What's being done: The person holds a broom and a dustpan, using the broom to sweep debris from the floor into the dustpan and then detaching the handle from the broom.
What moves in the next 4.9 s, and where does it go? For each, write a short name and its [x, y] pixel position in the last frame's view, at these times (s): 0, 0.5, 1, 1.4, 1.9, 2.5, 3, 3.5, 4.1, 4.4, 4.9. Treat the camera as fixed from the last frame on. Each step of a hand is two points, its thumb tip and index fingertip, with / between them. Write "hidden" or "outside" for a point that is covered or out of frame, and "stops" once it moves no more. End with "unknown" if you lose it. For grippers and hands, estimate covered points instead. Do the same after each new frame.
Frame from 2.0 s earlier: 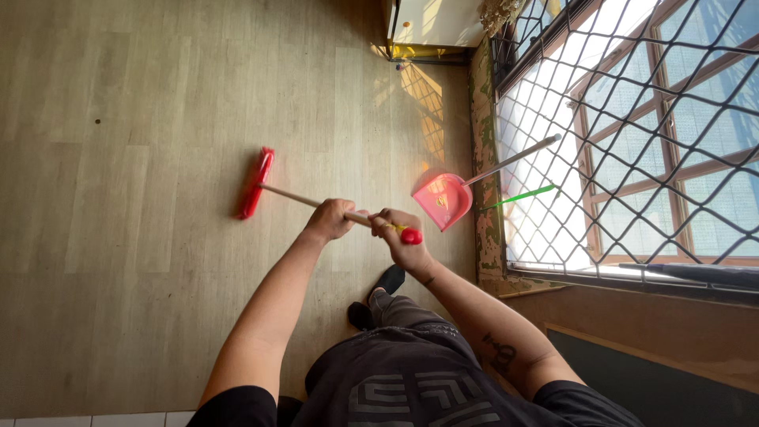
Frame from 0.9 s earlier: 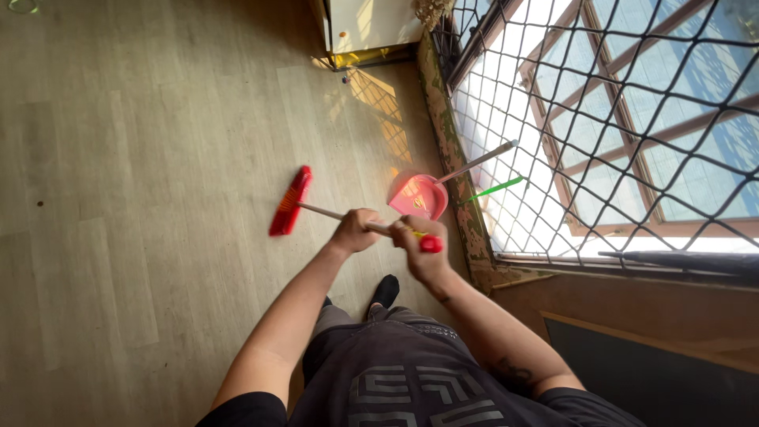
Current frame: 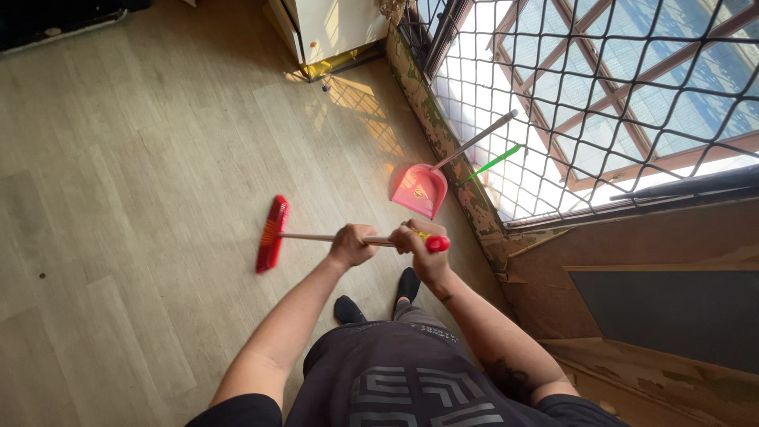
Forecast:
red broom with long handle: [326, 238] [369, 198] [422, 237] [452, 250] [482, 227] [530, 258] [523, 213] [412, 190] [188, 187] [86, 190] outside
pink long-handled dustpan: [422, 189] [422, 189] [422, 189] [422, 189] [422, 189] [433, 187] [429, 174] [271, 231] [103, 331] [106, 351] [32, 387]
left hand: [375, 237]/[371, 241] [386, 193]/[373, 212] [397, 191]/[389, 208] [454, 203]/[443, 222] [510, 114]/[523, 105] [492, 141]/[494, 124] [432, 117]/[430, 108] [200, 214]/[189, 209] outside outside outside
right hand: [405, 227]/[404, 246] [397, 239]/[410, 191] [426, 251]/[429, 252] [451, 268]/[454, 270] [470, 234]/[473, 243] [503, 248]/[500, 254] [500, 213]/[500, 213] [394, 203]/[396, 201] [174, 212]/[181, 208] [81, 220]/[91, 216] outside

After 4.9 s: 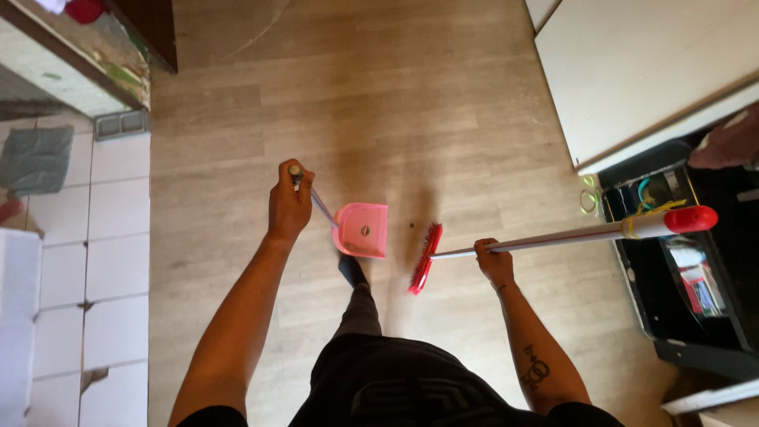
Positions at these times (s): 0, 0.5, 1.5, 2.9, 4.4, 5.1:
red broom with long handle: [508, 247] [471, 148] outside outside outside outside
pink long-handled dustpan: [358, 228] [333, 145] [312, 32] outside outside outside
left hand: [311, 172]/[299, 168] [293, 53]/[281, 46] outside outside outside outside
right hand: [477, 244]/[477, 246] [446, 148]/[448, 152] [398, 3]/[403, 7] outside outside outside

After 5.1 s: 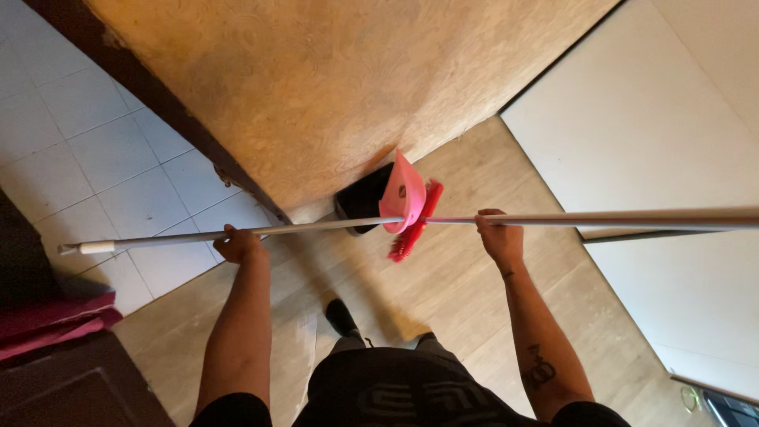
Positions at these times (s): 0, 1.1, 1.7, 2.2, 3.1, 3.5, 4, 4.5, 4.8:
red broom with long handle: [512, 219] [539, 282] outside outside outside outside outside outside outside
pink long-handled dustpan: [401, 199] [443, 236] [491, 312] [525, 376] [566, 385] [555, 372] [556, 385] [563, 410] [563, 426]
left hand: [223, 225]/[218, 232] [336, 193]/[331, 189] [489, 265]/[490, 262] [558, 357]/[548, 350] [580, 379]/[575, 374] [576, 369]/[567, 359] [579, 379]/[570, 366] [588, 402]/[578, 393] [592, 410]/[581, 402]
right hand: [478, 217]/[481, 214] [509, 278]/[507, 277] [563, 424]/[550, 422] outside outside outside outside outside outside

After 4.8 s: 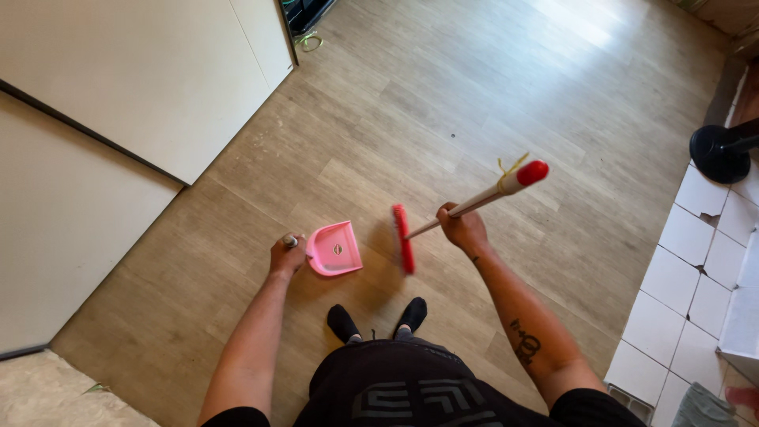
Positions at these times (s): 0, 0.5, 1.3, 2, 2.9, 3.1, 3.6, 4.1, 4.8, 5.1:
red broom with long handle: [460, 210] [437, 228] [451, 211] [430, 175] [393, 174] [402, 161] [357, 194] [382, 165] [373, 184] [338, 193]
pink long-handled dustpan: [333, 248] [334, 245] [316, 252] [306, 241] [297, 241] [290, 243] [288, 245] [288, 245] [275, 250] [269, 249]
left hand: [302, 237]/[302, 240] [314, 233]/[311, 240] [295, 237]/[293, 242] [273, 230]/[275, 239] [268, 226]/[271, 237] [263, 228]/[265, 239] [261, 228]/[260, 237] [260, 228]/[260, 236] [249, 231]/[246, 241] [245, 232]/[244, 242]
right hand: [442, 210]/[441, 213] [429, 229]/[433, 230] [442, 207]/[446, 210] [414, 183]/[416, 185] [374, 186]/[374, 189] [387, 171]/[388, 174] [343, 205]/[347, 208] [366, 174]/[370, 181] [354, 194]/[355, 202] [322, 203]/[326, 206]

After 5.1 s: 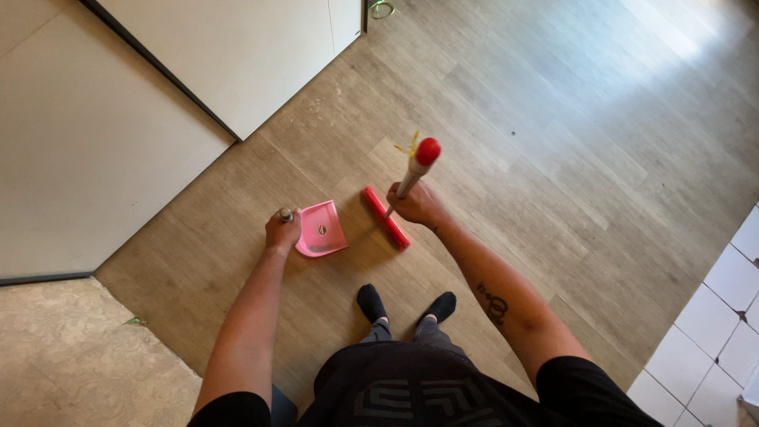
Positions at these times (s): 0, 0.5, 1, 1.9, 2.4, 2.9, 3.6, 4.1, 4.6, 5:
red broom with long handle: [406, 187] [447, 183] [468, 203] [499, 211] [519, 251] [600, 248] [630, 250] [676, 233] [617, 224] [586, 167]
pink long-handled dustpan: [318, 229] [317, 228] [316, 234] [334, 233] [401, 237] [437, 234] [503, 210] [504, 192] [490, 157] [491, 148]
left hand: [298, 209]/[294, 218] [297, 211]/[292, 218] [297, 209]/[292, 216] [323, 209]/[315, 215] [393, 216]/[383, 220] [428, 213]/[420, 214] [496, 194]/[488, 193] [502, 169]/[493, 169] [495, 139]/[487, 137] [497, 128]/[487, 126]
right hand: [389, 195]/[390, 198] [420, 188]/[419, 199] [462, 203]/[471, 214] [479, 210]/[470, 217] [515, 242]/[515, 245] [584, 242]/[574, 243] [624, 245]/[622, 254] [658, 223]/[641, 226] [611, 219]/[610, 231] [578, 159]/[571, 175]

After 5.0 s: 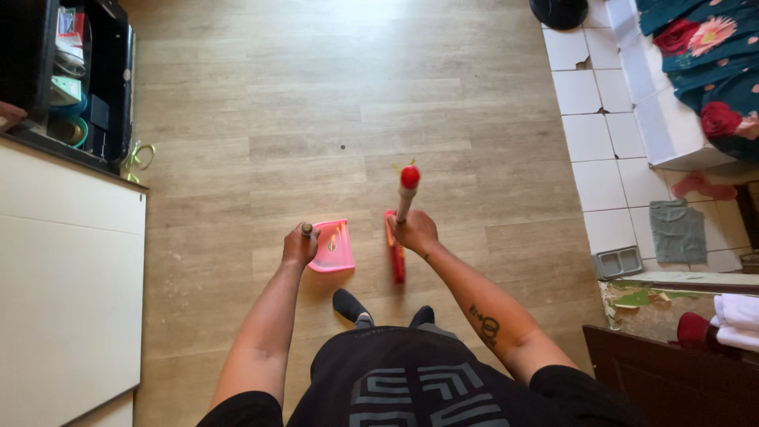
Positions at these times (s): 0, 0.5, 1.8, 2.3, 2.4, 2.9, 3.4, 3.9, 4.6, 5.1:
red broom with long handle: [402, 215] [445, 196] [466, 137] [439, 120] [456, 114] [487, 75] [459, 77] [461, 16] [399, 35] outside
pink long-handled dustpan: [330, 246] [330, 233] [333, 185] [334, 184] [334, 182] [343, 162] [346, 151] [345, 122] [354, 128] [363, 147]
left hand: [318, 229]/[310, 233] [319, 213]/[312, 216] [318, 178]/[313, 181] [318, 174]/[313, 179] [317, 172]/[312, 177] [321, 155]/[318, 162] [320, 135]/[315, 143] [316, 111]/[311, 118] [331, 128]/[329, 137] [348, 163]/[348, 172]
right hand: [390, 217]/[399, 227] [433, 197]/[434, 205] [455, 134]/[466, 148] [420, 123]/[416, 132] [437, 114]/[431, 126] [479, 74]/[483, 91] [445, 81]/[444, 90] [449, 19]/[446, 30] [397, 37]/[402, 44] outside/[380, 5]

